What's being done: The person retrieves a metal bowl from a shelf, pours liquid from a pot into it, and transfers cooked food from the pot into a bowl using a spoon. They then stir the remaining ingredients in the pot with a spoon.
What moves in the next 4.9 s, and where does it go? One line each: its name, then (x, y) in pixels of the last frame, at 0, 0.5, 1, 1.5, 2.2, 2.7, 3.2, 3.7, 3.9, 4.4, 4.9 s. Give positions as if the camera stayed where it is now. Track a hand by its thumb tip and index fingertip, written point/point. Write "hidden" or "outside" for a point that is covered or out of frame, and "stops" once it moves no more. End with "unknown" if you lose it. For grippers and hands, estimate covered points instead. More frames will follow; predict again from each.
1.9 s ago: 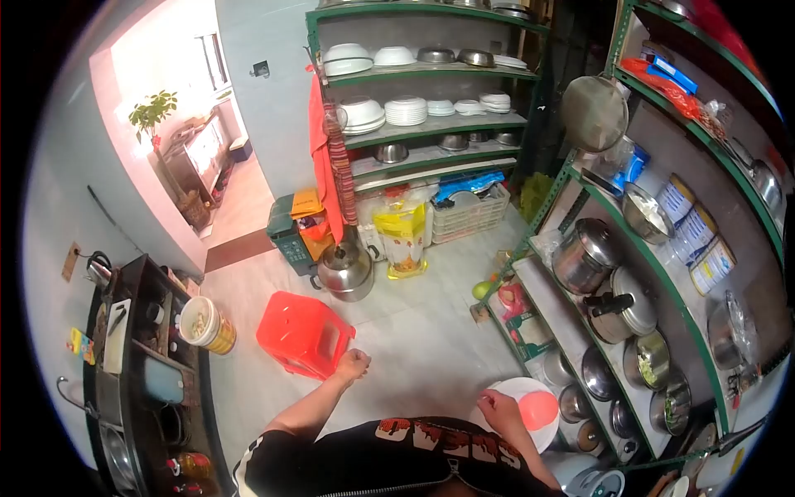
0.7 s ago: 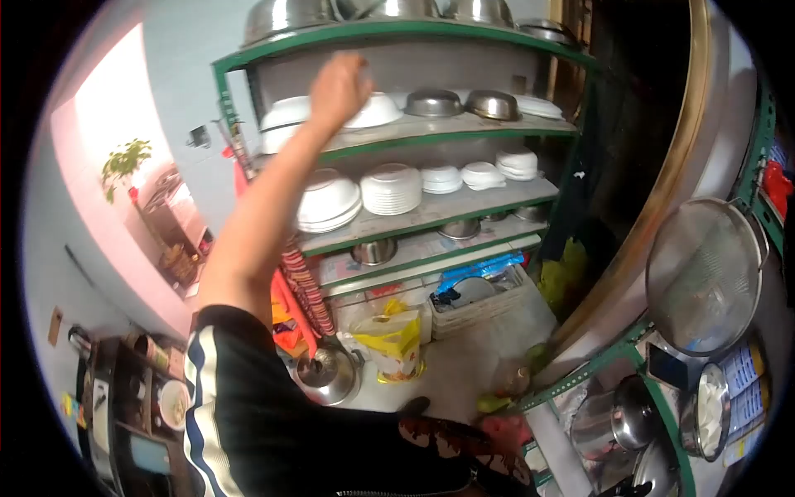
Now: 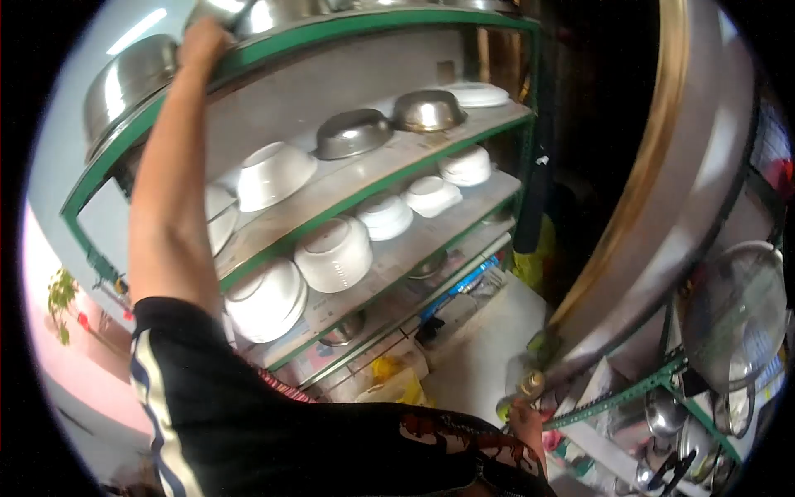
stainless steel bowl: (221, 15) (224, 6) (203, 16) hidden hidden (514, 230) (503, 246) (519, 225) (523, 216) (543, 218) (534, 202)
dark cloth with white logo: (538, 168) (538, 168) (538, 168) (538, 168) (538, 168) (538, 168) (538, 168) (534, 174) (548, 173) (566, 151) (548, 151)
left hand: (219, 35)/(216, 33) (212, 23)/(199, 21) (211, 24)/(194, 13) (194, 2)/outside (367, 10)/(371, 8) (482, 258)/(484, 264) (478, 275)/(481, 280) (500, 252)/(506, 256) (506, 244)/(511, 246) (524, 259)/(532, 263) (530, 247)/(531, 240)
right hand: (512, 410)/(512, 408) (503, 400)/(506, 396) (498, 393)/(499, 390) (500, 392)/(500, 391) (488, 376)/(490, 372) (523, 341)/(524, 335) (533, 230)/(550, 222) (527, 228)/(531, 233) (549, 245)/(546, 249) (562, 209)/(562, 209) (545, 248)/(528, 251)

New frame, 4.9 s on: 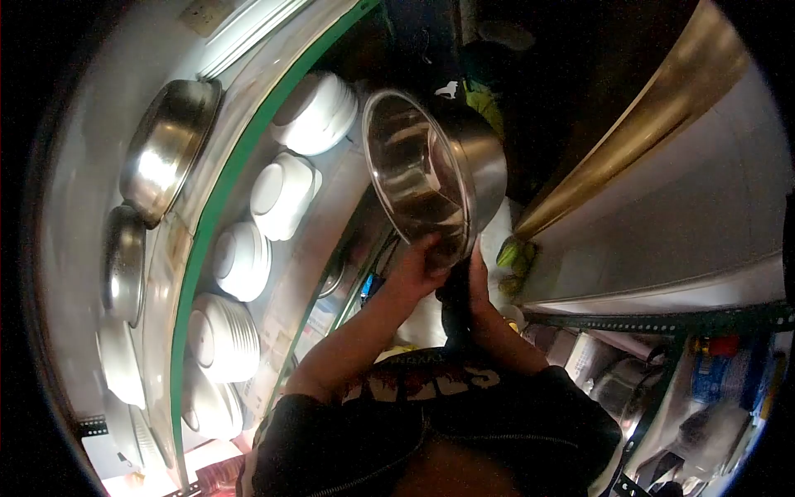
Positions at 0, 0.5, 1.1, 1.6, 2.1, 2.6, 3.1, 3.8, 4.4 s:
stainless steel bowl: (435, 174) (453, 222) (442, 179) (454, 239) (432, 314) (446, 406) (481, 447) outside outside
dark cloth with white logo: (435, 68) (484, 90) (437, 57) (481, 104) (426, 141) (426, 141) (426, 141) hidden hidden
left hand: (444, 269)/(446, 243) (429, 289)/(440, 282) (451, 273)/(447, 241) (429, 303)/(443, 293) (406, 350)/(406, 358) (405, 412)/(398, 410) (442, 455)/(443, 437) outside outside
right hand: (476, 237)/(451, 233) (486, 184)/(475, 167) (488, 203)/(463, 199) (511, 205)/(484, 209) (499, 320)/(502, 320) (506, 449)/(507, 450) (504, 486)/(502, 484) outside outside

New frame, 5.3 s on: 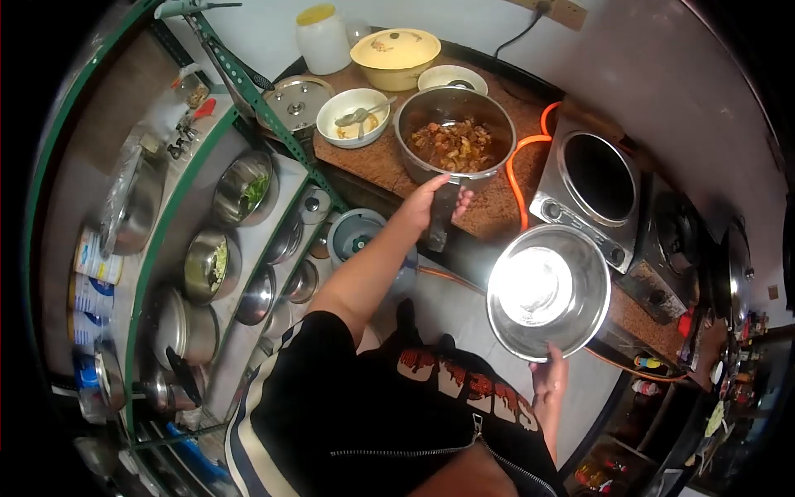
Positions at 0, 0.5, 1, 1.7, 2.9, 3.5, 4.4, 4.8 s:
stainless steel bowl: (548, 292) (558, 245) (542, 157) (481, 140) (458, 154) stops
steel pressure cooker pot: (455, 138) (402, 117) (375, 143) (374, 160) (298, 189) (286, 187) (303, 137) (337, 115)
long metal spoon: (360, 116) (360, 116) (360, 116) (360, 116) (360, 116) (360, 116) (362, 99) (404, 125)
white ceramic bowl: (353, 118) (353, 118) (353, 118) (353, 118) (355, 117) (351, 103) (355, 97) (355, 97)
left hand: (446, 173)/(462, 188) (423, 207)/(428, 211) (392, 243)/(400, 243) (382, 274)/(385, 274) (350, 287)/(356, 283) (342, 284)/(346, 280) (345, 250)/(350, 253) (353, 236)/(357, 238)
right hand: (552, 344)/(549, 337) (552, 297)/(549, 292) (548, 204)/(543, 204) (502, 168)/(496, 175) (365, 133)/(366, 138) (341, 127)/(342, 127) (377, 90)/(379, 93) (419, 157)/(417, 162)

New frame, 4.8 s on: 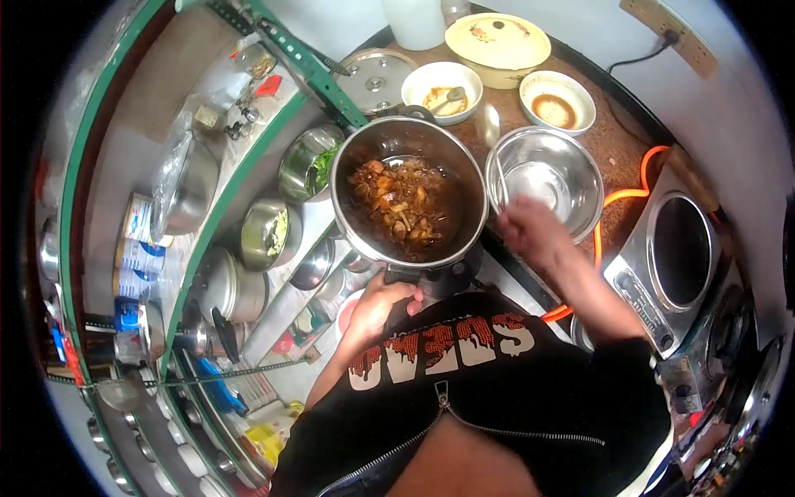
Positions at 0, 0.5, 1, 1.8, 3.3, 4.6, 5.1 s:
steel pressure cooker pot: (409, 193) (456, 184) (496, 166) (551, 146) (575, 150) (561, 152) (561, 144)
long metal spoon: (496, 152) (475, 201) (522, 183) (562, 171) (592, 187) (616, 180) (610, 169)
left hand: (412, 288)/(417, 290) (439, 293)/(441, 291) (478, 278)/(476, 269) (527, 256)/(526, 242) (540, 245)/(544, 231) (515, 225)/(515, 197) (503, 217)/(502, 188)
right hand: (504, 207)/(501, 211) (481, 263)/(475, 269) (496, 242)/(494, 255) (535, 221)/(523, 228) (560, 222)/(554, 223) (618, 207)/(622, 199) (608, 196)/(610, 181)

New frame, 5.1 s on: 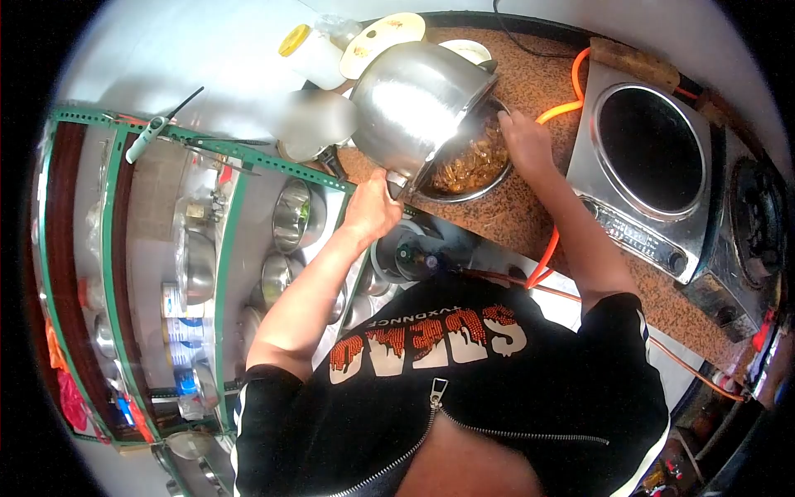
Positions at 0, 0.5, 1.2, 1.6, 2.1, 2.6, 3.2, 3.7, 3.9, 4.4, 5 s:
steel pressure cooker pot: (420, 112) (416, 117) (411, 118) (385, 123) (364, 134) (343, 153) (327, 167) (322, 187) (324, 192) (352, 180) (356, 184)
long metal spoon: (494, 103) (492, 113) (484, 117) (479, 120) (443, 105) (379, 120) (357, 139) (423, 123) (459, 125) (496, 149) (488, 148)
left hand: (392, 202)/(386, 177) (402, 210)/(393, 185) (384, 209)/(374, 183) (378, 217)/(365, 188) (376, 231)/(373, 219) (369, 247)/(367, 235) (364, 253)/(361, 236) (356, 263)/(361, 254) (358, 261)/(364, 257) (375, 252)/(381, 252) (377, 250)/(384, 246)
right hand: (511, 130)/(505, 114) (523, 142)/(518, 123) (494, 150)/(489, 141) (526, 146)/(518, 131) (498, 128)/(494, 116) (414, 127)/(410, 120) (395, 134)/(394, 127) (474, 133)/(469, 134) (511, 140)/(509, 141) (546, 170)/(538, 158) (531, 163)/(521, 147)

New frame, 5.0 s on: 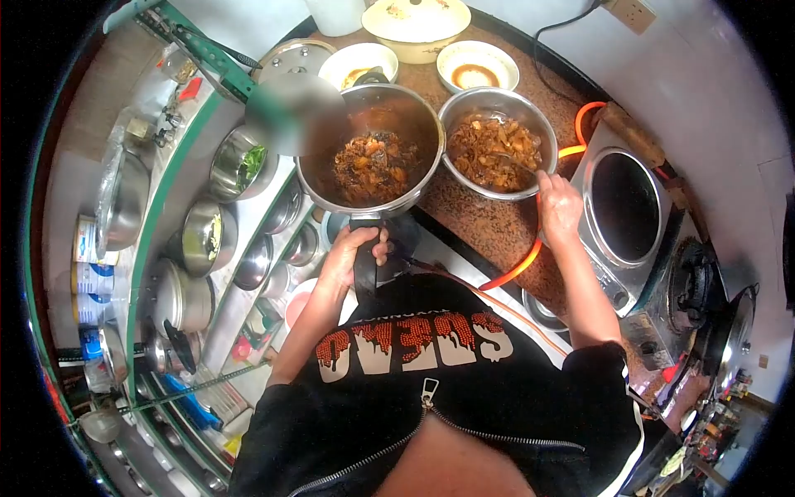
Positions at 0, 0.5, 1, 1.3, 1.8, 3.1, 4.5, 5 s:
steel pressure cooker pot: (370, 149) (374, 143) (377, 144) (375, 145) (372, 147) (369, 140) (377, 128) (377, 128)
long metal spoon: (512, 163) (494, 140) (492, 151) (519, 153) (507, 139) (483, 127) (505, 146) (526, 159)
left hand: (374, 230)/(381, 227) (380, 225)/(385, 225) (386, 222)/(390, 224) (387, 224)/(389, 225) (383, 223)/(388, 224) (379, 213)/(383, 220) (355, 202)/(346, 203) (467, 147)/(470, 139)
right hand: (546, 191)/(543, 175) (540, 165)/(538, 157) (540, 184)/(533, 167) (556, 183)/(556, 169) (535, 166)/(533, 156) (514, 140)/(511, 134) (547, 167)/(539, 163) (570, 187)/(563, 181)

